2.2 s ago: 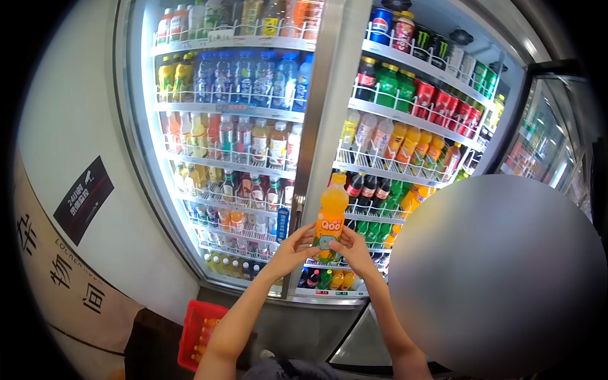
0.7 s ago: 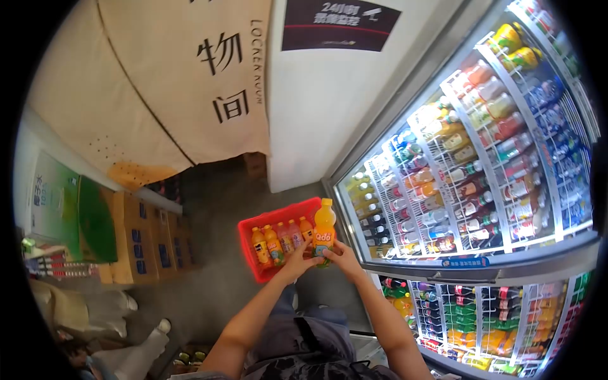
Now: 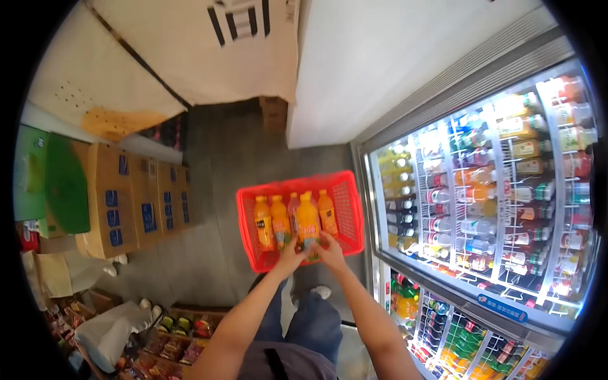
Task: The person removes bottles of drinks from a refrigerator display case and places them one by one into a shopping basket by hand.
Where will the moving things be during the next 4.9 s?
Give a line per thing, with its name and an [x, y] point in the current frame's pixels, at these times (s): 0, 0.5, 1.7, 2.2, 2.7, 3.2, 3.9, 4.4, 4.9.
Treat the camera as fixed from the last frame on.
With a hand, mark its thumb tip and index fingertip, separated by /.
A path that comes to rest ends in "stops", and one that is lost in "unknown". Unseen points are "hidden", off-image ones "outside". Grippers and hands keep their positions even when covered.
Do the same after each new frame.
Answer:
left hand: [311, 249]/[305, 233] [303, 239]/[296, 236] [467, 334]/[469, 327] outside unknown
right hand: [312, 244]/[319, 232] [302, 234]/[309, 224] [476, 350]/[464, 347] outside unknown

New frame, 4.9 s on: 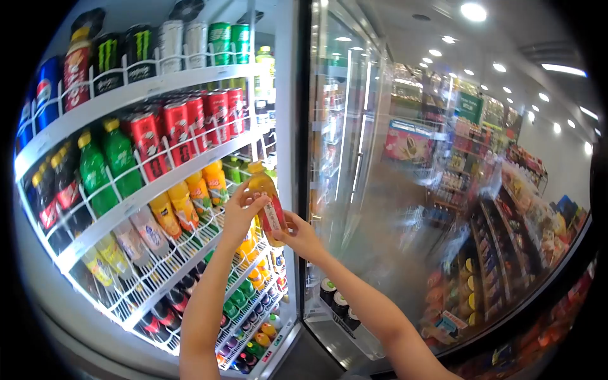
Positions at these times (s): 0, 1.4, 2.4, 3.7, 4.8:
brown tea bottle with red and white label: [267, 206] outside outside outside hidden
left hand: [264, 199]/[252, 179] outside unknown
right hand: [274, 234]/[279, 212] outside outside outside [235, 377]/[228, 379]

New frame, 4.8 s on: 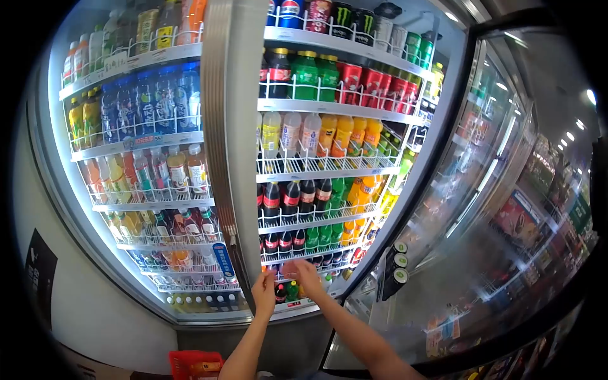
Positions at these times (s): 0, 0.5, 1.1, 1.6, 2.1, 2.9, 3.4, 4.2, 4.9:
Coca-Cola bottle with yellow cap: [260, 198] [260, 198] [260, 198] [260, 198] [258, 195] [260, 206] [279, 203] [309, 262] [246, 332]
left hand: [270, 275]/[274, 273] [286, 261]/[288, 255] [281, 225]/[269, 214] [269, 213]/[256, 207] [266, 200]/[254, 195] [272, 213]/[256, 209] [288, 226]/[265, 215] [320, 281]/[303, 268] [262, 343]/[250, 332]
right hand: [296, 261]/[287, 262] [320, 258]/[313, 253] [302, 222]/[298, 218] [276, 205]/[274, 201] [260, 191]/[264, 181] [257, 196]/[259, 188] [284, 197]/[291, 186] [304, 238]/[303, 230] [230, 309]/[227, 301]

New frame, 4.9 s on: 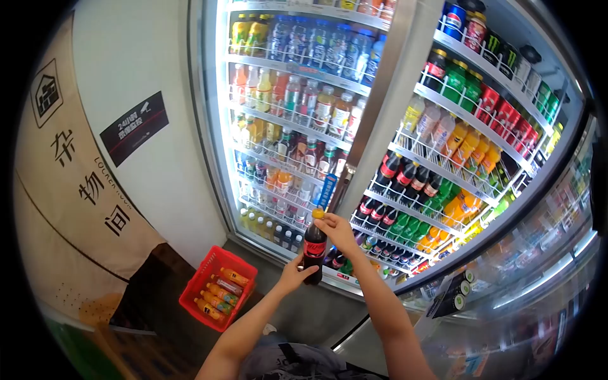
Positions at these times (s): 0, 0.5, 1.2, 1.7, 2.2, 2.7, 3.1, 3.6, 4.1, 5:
Coca-Cola bottle with yellow cap: [314, 248] [258, 241] [228, 272] [224, 274] [230, 274] stops
left hand: [317, 267]/[312, 255] [260, 256]/[259, 248] [229, 276]/[230, 275] [225, 274]/[230, 276] [235, 276]/[235, 278] [237, 276]/[233, 280] [237, 280]/[237, 282] [229, 255]/[230, 252] [299, 224]/[303, 222] [383, 236]/[383, 232]
right hand: [317, 222]/[317, 217] [253, 234]/[257, 220] [229, 276]/[233, 270] [231, 280]/[229, 272] [237, 278]/[235, 271] [236, 276]/[234, 271] [238, 279]/[237, 273] [245, 251]/[246, 248] [313, 227]/[308, 230] [413, 242]/[410, 236]

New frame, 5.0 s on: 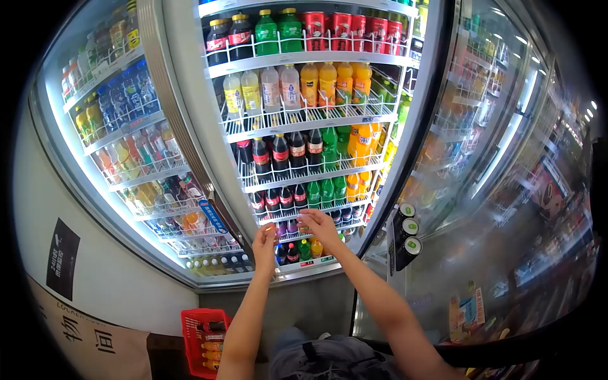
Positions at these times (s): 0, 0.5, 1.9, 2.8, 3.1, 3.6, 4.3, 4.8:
Coca-Cola bottle with yellow cap: [262, 160] [262, 160] [252, 152] [255, 156] [265, 178] [268, 213] [242, 277] [196, 287]
left hand: [273, 230]/[273, 224] [265, 211]/[263, 203] [265, 161]/[249, 155] [268, 179]/[250, 168] [279, 202]/[274, 191] [281, 236]/[278, 225] [260, 292]/[256, 281] [218, 303]/[215, 290]
right hand: [304, 218]/[301, 213] [292, 201]/[290, 197] [249, 144]/[257, 140] [257, 145]/[261, 139] [268, 156]/[270, 153] [267, 186]/[272, 185] [249, 277]/[245, 261] [202, 291]/[200, 277]

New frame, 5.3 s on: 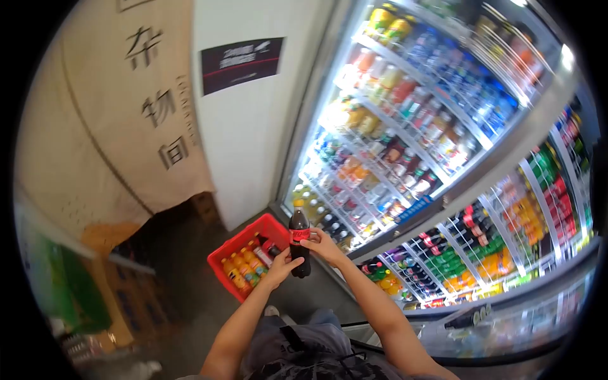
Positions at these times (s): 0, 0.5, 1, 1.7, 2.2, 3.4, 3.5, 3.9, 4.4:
Coca-Cola bottle with yellow cap: [299, 237] [243, 258] [236, 267] [229, 270] [228, 269] hidden hidden hidden hidden
left hand: [302, 259]/[300, 248] [252, 272]/[249, 268] [245, 277]/[245, 275] [243, 281]/[233, 281] [249, 282]/[238, 278] [441, 261]/[443, 260] [444, 263]/[446, 262] [454, 262]/[453, 257] [466, 235]/[466, 229]
right hand: [302, 241]/[304, 231] [247, 267]/[248, 255] [240, 275]/[241, 267] [234, 280]/[236, 271] [242, 276]/[245, 270] [464, 268]/[457, 263] [463, 278]/[457, 273] [471, 280]/[467, 274] [483, 247]/[481, 244]

